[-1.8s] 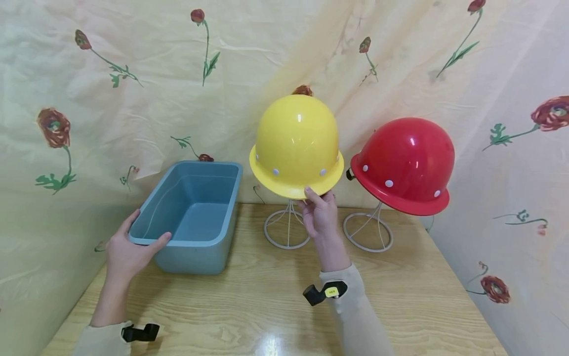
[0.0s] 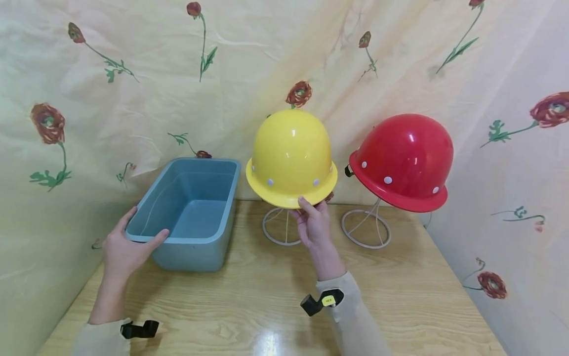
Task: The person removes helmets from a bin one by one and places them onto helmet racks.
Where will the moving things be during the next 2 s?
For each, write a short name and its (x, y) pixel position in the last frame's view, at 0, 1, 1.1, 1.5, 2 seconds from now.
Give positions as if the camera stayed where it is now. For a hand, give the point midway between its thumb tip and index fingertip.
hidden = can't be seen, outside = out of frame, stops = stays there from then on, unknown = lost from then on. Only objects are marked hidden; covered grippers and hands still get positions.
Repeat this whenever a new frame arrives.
right hand: (312, 190) (308, 197) (307, 197) stops

